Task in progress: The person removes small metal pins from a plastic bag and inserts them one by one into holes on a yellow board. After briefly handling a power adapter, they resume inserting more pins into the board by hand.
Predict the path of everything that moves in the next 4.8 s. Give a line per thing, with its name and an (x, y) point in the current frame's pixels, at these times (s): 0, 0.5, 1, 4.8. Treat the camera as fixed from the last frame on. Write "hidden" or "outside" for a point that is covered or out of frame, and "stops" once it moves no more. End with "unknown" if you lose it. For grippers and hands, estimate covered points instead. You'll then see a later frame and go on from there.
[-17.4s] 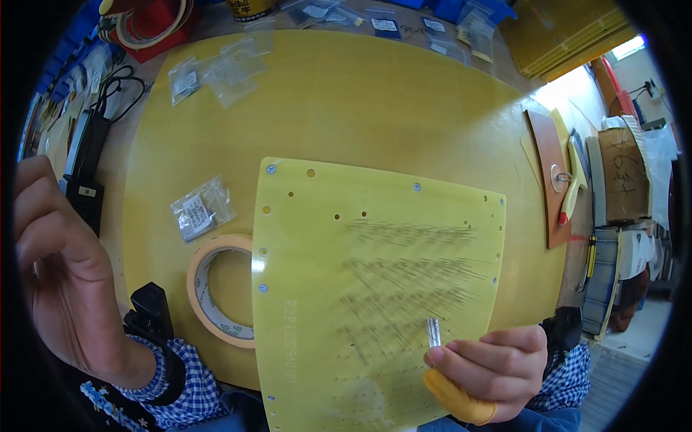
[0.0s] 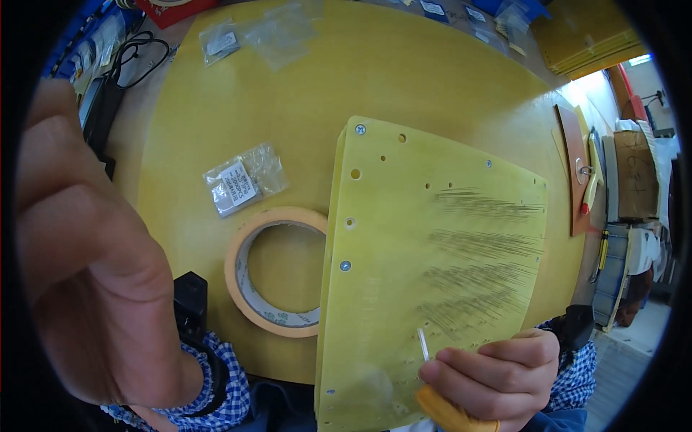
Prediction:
bunch of thin metal pins: (424, 346) (427, 353) (426, 350) (412, 354)

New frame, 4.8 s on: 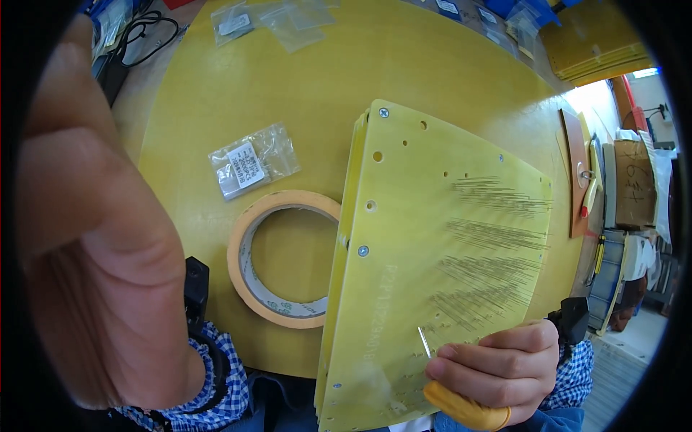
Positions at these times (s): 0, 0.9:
bunch of thin metal pins: (425, 343) (429, 329)

